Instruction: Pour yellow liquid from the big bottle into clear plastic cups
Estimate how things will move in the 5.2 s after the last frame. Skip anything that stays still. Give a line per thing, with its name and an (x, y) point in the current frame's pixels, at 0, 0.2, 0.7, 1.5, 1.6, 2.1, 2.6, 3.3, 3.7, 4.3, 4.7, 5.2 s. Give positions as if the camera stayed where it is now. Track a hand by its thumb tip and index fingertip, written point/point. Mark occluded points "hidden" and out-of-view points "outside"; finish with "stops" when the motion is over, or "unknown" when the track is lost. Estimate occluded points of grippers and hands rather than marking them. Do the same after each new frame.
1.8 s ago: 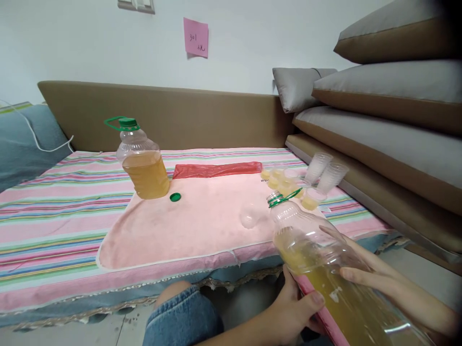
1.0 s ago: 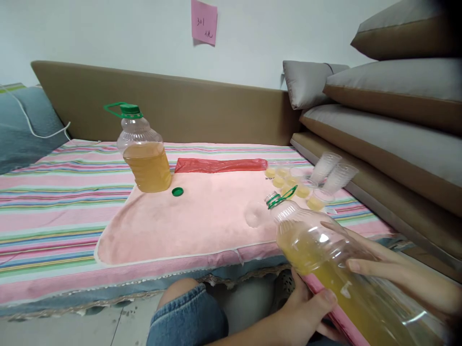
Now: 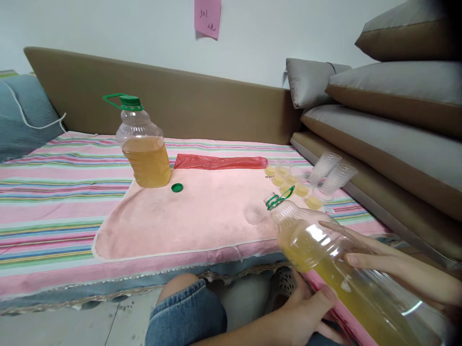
left hand: (331, 294)/(328, 262) (330, 292)/(331, 264) (328, 290)/(334, 266) (327, 289)/(335, 266) (326, 289)/(335, 265) (326, 288)/(334, 264) (325, 290)/(336, 265) (323, 287)/(332, 262) stops
right hand: (340, 251)/(316, 224) (337, 250)/(311, 225) (337, 250)/(310, 225) (331, 247)/(311, 224) stops

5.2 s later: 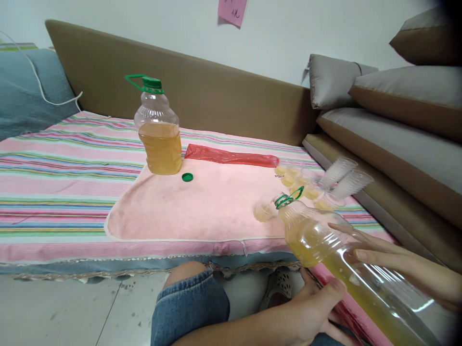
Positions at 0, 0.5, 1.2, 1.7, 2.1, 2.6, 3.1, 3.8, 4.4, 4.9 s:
large uncapped bottle of yellow liquid with pink label: (353, 268) (353, 268) (354, 267) (353, 265) (348, 263) (333, 267) (270, 235) (177, 165) (153, 169) (151, 170)
left hand: (342, 286)/(344, 267) (343, 288)/(346, 267) (341, 286)/(344, 266) (339, 280)/(339, 262) (340, 277)/(318, 245) (323, 280)/(298, 228) (260, 282)/(240, 209) (163, 211)/(133, 211) unknown
right hand: (349, 248)/(327, 225) (349, 248)/(327, 226) (348, 246)/(327, 224) (349, 245)/(329, 223) (352, 241)/(332, 209) (341, 246)/(329, 200) (281, 260)/(284, 189) (159, 182)/(196, 138) (136, 181)/(168, 144) (139, 180)/(169, 144)

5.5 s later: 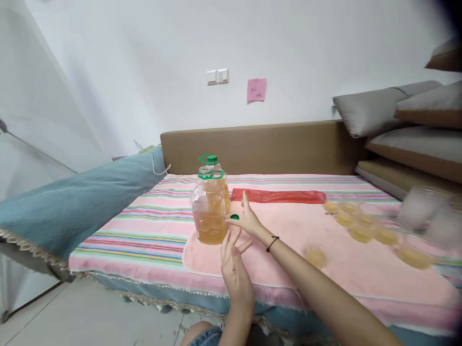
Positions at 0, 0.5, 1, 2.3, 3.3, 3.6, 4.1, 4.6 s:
clear plastic cup: (315, 257) (315, 257) (316, 249) (385, 239) (385, 239) (386, 239) (386, 242) (386, 242)
left hand: (232, 245)/(249, 240) (293, 252)/(281, 233) (326, 257)/(301, 230) (409, 248)/(365, 217) (409, 249)/(365, 218) (408, 249)/(367, 218) (387, 253)/(358, 222) (345, 255)/(344, 248)
right hand: (225, 220)/(244, 188) (355, 229)/(352, 214) (343, 261)/(333, 251) (407, 250)/(395, 241) unknown

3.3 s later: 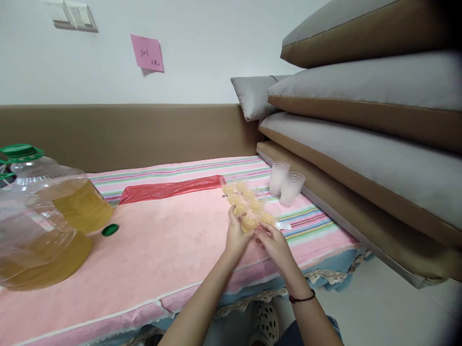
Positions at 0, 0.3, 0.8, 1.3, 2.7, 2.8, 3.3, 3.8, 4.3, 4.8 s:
clear plastic cup: hidden hidden hidden (293, 187) (289, 184) (289, 182) (253, 182) (193, 248) (187, 249) (180, 258)
left hand: (258, 228)/(237, 206) (257, 228)/(237, 206) (244, 237)/(229, 212) (206, 255)/(210, 246) (212, 266)/(219, 263) (210, 266)/(218, 262) (187, 248)/(195, 246) (166, 261)/(173, 252) (160, 272)/(166, 255) (141, 268)/(147, 252)

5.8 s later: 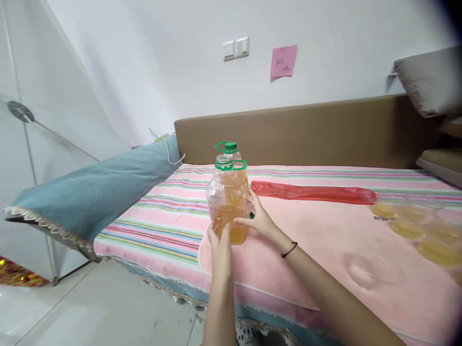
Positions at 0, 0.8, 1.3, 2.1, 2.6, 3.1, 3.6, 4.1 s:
large uncapped bottle of yellow liquid with pink label: (227, 204) (234, 206) (331, 242) outside hidden outside outside hidden
left hand: (226, 222)/(217, 219) (216, 226)/(207, 227) (282, 238)/(282, 217) unknown
right hand: (234, 220)/(249, 186) (228, 219)/(257, 183) (338, 265)/(367, 200) unknown

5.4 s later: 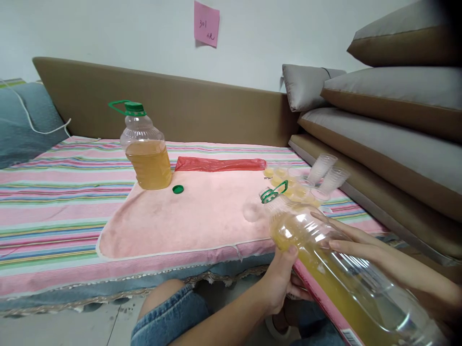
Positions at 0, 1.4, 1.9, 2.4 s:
left hand: (292, 244)/(305, 246) (289, 247)/(313, 251) (287, 244)/(311, 251) (285, 245)/(308, 249)

